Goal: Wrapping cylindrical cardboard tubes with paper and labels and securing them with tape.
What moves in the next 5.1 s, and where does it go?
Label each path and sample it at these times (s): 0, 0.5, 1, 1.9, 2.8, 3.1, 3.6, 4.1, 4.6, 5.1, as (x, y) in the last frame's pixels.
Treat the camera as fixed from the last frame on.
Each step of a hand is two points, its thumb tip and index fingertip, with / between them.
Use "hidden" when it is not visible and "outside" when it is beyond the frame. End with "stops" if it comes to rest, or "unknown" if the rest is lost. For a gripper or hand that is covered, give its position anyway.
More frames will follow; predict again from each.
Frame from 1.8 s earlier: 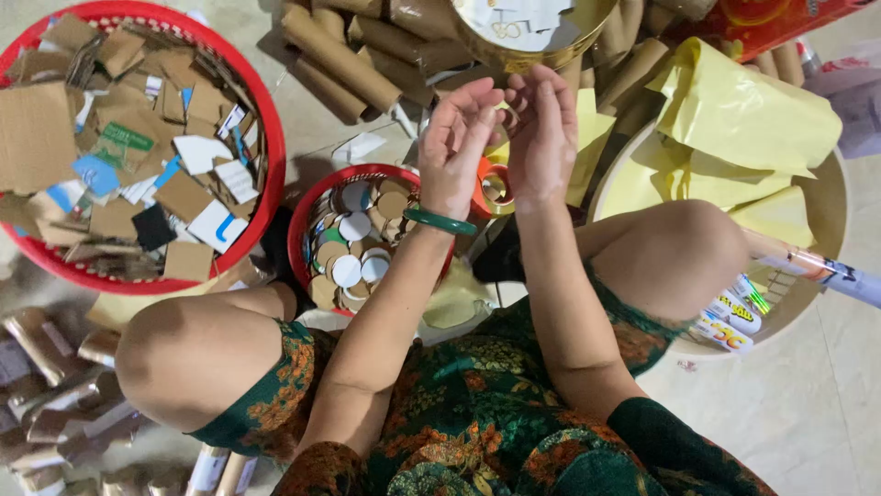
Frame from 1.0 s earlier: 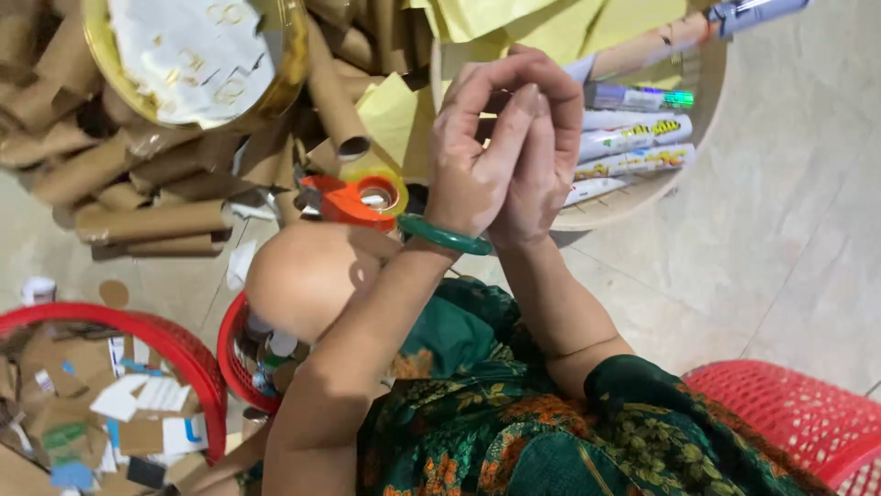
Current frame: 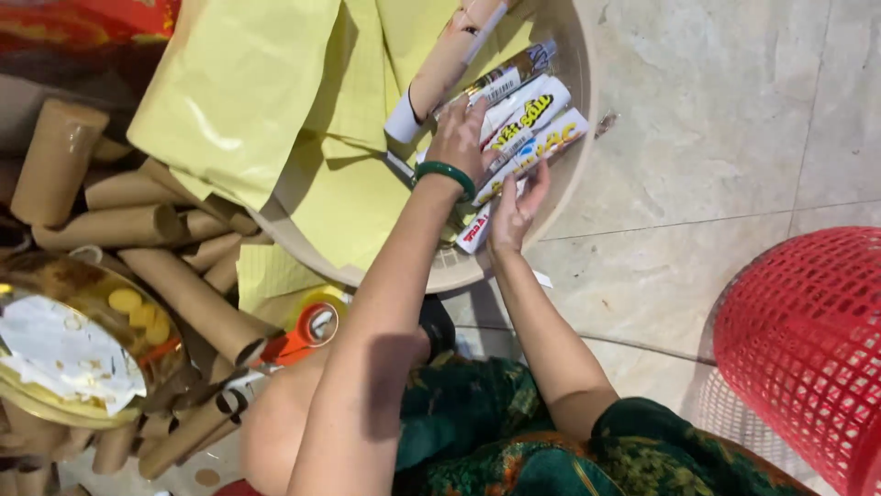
bundle of rolled printed sheets: (520, 127) (521, 130) (539, 138) (30, 494) outside outside outside outside outside outside
left hand: (497, 157)/(479, 97) (513, 173)/(458, 118) (508, 203)/(478, 123) (155, 413)/(116, 353) outside/(160, 490) outside/(157, 490) outside/(179, 478) (225, 495)/(188, 466) (228, 491)/(189, 460) (223, 492)/(202, 456)
right hand: (509, 176)/(541, 158) (517, 171)/(534, 165) (525, 198)/(533, 163) (154, 398)/(145, 290) outside/(108, 453) outside/(108, 458) outside/(123, 451) outside/(132, 438) outside/(139, 431) outside/(174, 430)

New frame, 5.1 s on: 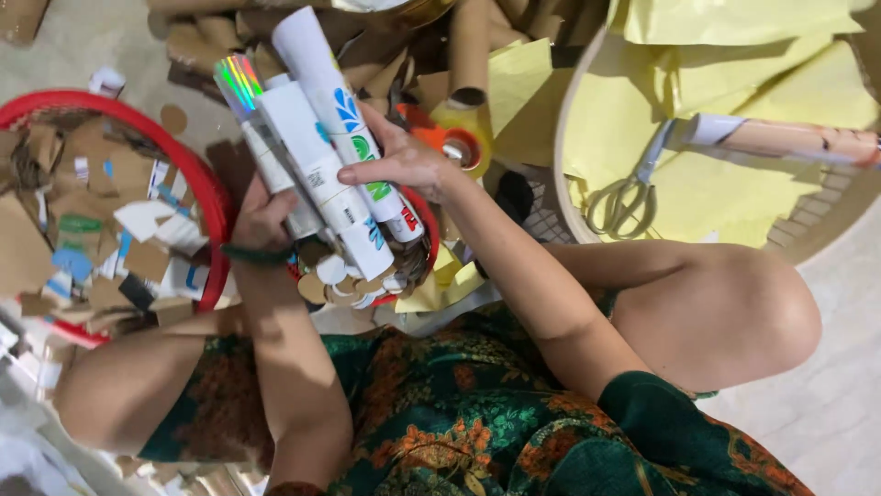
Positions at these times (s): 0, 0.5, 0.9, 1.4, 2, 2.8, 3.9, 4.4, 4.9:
bundle of rolled printed sheets: (317, 149) (317, 189) (344, 199) (340, 204) (316, 209) (352, 203) stops
white roll with green print: hidden hidden hidden (358, 160) (347, 156) (243, 124) (202, 95) (237, 154) (277, 169)
brown cardboard tube: hidden hidden hidden hidden hidden (223, 78) (231, 60) (274, 139) (340, 113)
left hand: (295, 195)/(293, 146) (315, 214)/(292, 189) (328, 206)/(316, 201) (256, 206)/(280, 208) (258, 212)/(231, 199) (249, 124)/(252, 111) (193, 108)/(198, 78) (244, 126)/(212, 105) (252, 152)/(260, 141)
right hand: (343, 178)/(337, 99) (326, 216)/(338, 140) (349, 217)/(359, 148) (371, 205)/(378, 154) (365, 197)/(357, 160) (263, 103)/(259, 97) (295, 85)/(291, 76) (295, 161)/(269, 104) (338, 112)/(336, 71)

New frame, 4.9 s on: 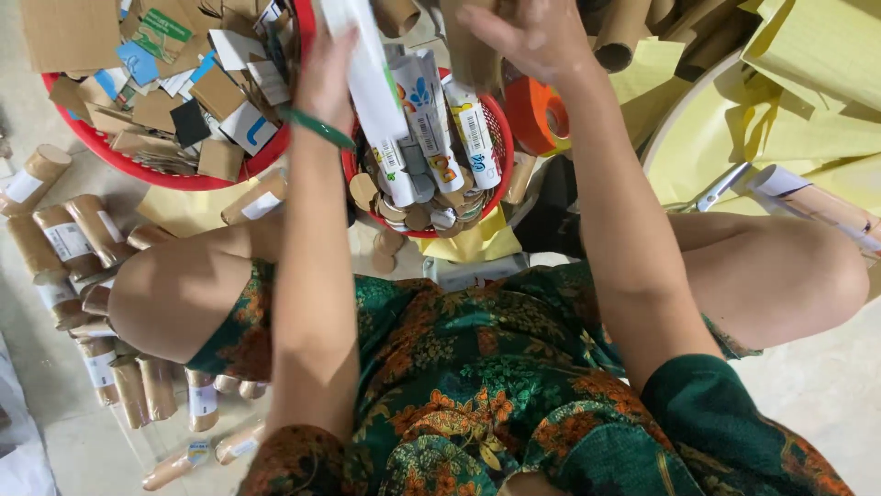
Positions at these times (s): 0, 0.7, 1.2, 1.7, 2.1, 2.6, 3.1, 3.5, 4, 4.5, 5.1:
bundle of rolled printed sheets: (434, 131) (381, 108) (344, 120) stops
white roll with orange lettering: (429, 124) (410, 111) (412, 105) (420, 113) (414, 119) (412, 115) (476, 83) (480, 86) (442, 60) (411, 49) (382, 44)
brown cardboard tube: (472, 41) (449, 110) (456, 109) (458, 106) (445, 105) (446, 110) (428, 29) stops
white shipping label: hidden hidden (423, 116) (425, 115) (413, 112) (411, 114) (487, 41) (496, 79) (480, 55) hidden hidden
left hand: (357, 39)/(361, 30) (424, 116)/(385, 76) (412, 77)/(381, 63) (411, 74)/(402, 57) (401, 68)/(393, 48) (407, 66)/(392, 46) (464, 83)/(457, 70) (464, 114)/(468, 108) (438, 85)/(449, 85) (413, 72)/(426, 70) (381, 71)/(396, 67)
right hand: (475, 39)/outside (447, 133)/(470, 93) (459, 123)/(465, 84) (470, 105)/(459, 82) (457, 106)/(454, 79) (437, 112)/(456, 80) (469, 59)/(481, 33) outside (486, 40)/(485, 25) outside (466, 111)/(464, 95)

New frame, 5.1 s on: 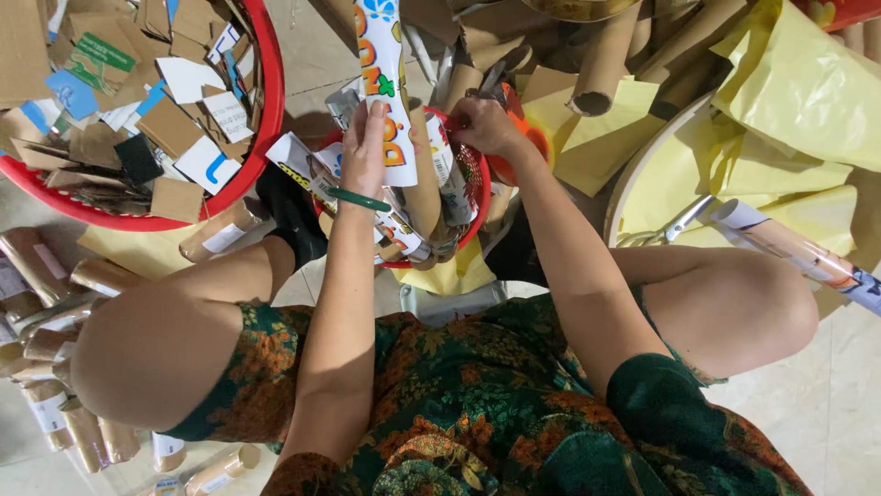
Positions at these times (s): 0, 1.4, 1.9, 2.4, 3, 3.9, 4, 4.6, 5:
white roll with orange lettering: (385, 85) (367, 88) (373, 78) (377, 62) (370, 103) stops
white shipping label: hidden hidden hidden hidden (421, 45) (409, 87) (412, 88) (448, 136) (428, 100)
small red basket of cardboard discs: (406, 190) (382, 135) (371, 133) stops
left hand: (377, 103)/(390, 97) (372, 117)/(347, 99) (375, 126)/(334, 82) (376, 126)/(334, 77) (425, 94)/(401, 61) (413, 91)/(410, 77) (421, 94)/(385, 58) (459, 129)/(458, 122) (351, 87)/(353, 86)
right hand: (456, 135)/(454, 120) (485, 92)/(493, 76) (454, 88)/(460, 69) outside (498, 47)/(478, 37) (463, 123)/(461, 127) (465, 123)/(462, 125) (468, 130)/(478, 123) (516, 106)/(520, 104)

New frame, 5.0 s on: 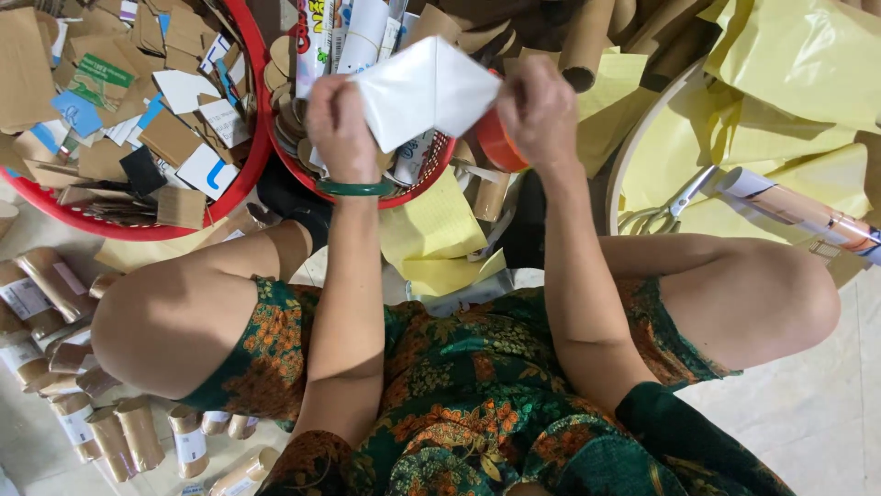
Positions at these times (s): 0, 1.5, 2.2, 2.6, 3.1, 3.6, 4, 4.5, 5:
white roll with orange lettering: (361, 48) (361, 48) (361, 48) (361, 48) (361, 48) (361, 48) (361, 48) (400, 109) (462, 113)
brown cardboard tube: (429, 30) (459, 97) (468, 105) (458, 102) (452, 117) (485, 123) (514, 126) (459, 143) hidden
white shipping label: (424, 91) (491, 116) (482, 122) (480, 113) (471, 133) (479, 144) (508, 135) (444, 147) hidden
left hand: (350, 84)/(352, 83) (432, 132)/(425, 91) (438, 122)/(446, 96) (449, 136)/(440, 96) (428, 103)/(453, 93) (444, 110)/(469, 114) (490, 134)/(491, 138) (395, 118)/(383, 103) (431, 109)/(434, 98)
right hand: (511, 90)/(515, 88) (505, 113)/(514, 101) (492, 118)/(503, 103) (492, 112)/(507, 98) (477, 125)/(493, 112) (488, 141)/(489, 87) (535, 91)/(520, 80) (468, 103)/(472, 89) (455, 88)/(450, 72)

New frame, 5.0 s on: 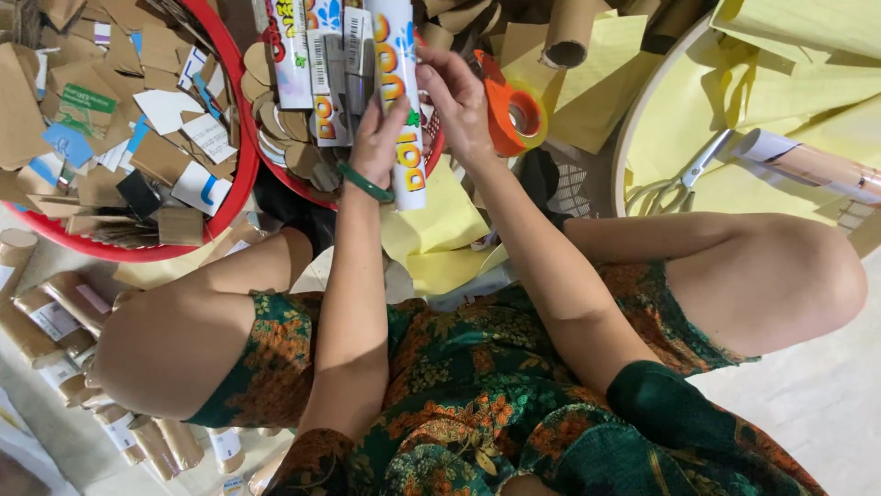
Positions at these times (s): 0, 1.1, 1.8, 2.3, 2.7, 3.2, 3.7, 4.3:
white roll with orange lettering: (399, 99) outside hidden outside outside outside outside outside
left hand: (403, 97)/(407, 85) (467, 69)/(458, 44) (643, 168)/(663, 119) (815, 191)/(838, 130) outside (859, 207)/(863, 167) (787, 203)/(766, 175) (737, 208)/(736, 182)
right hand: (423, 72)/(417, 56) outside (765, 6)/outside outside outside outside outside outside

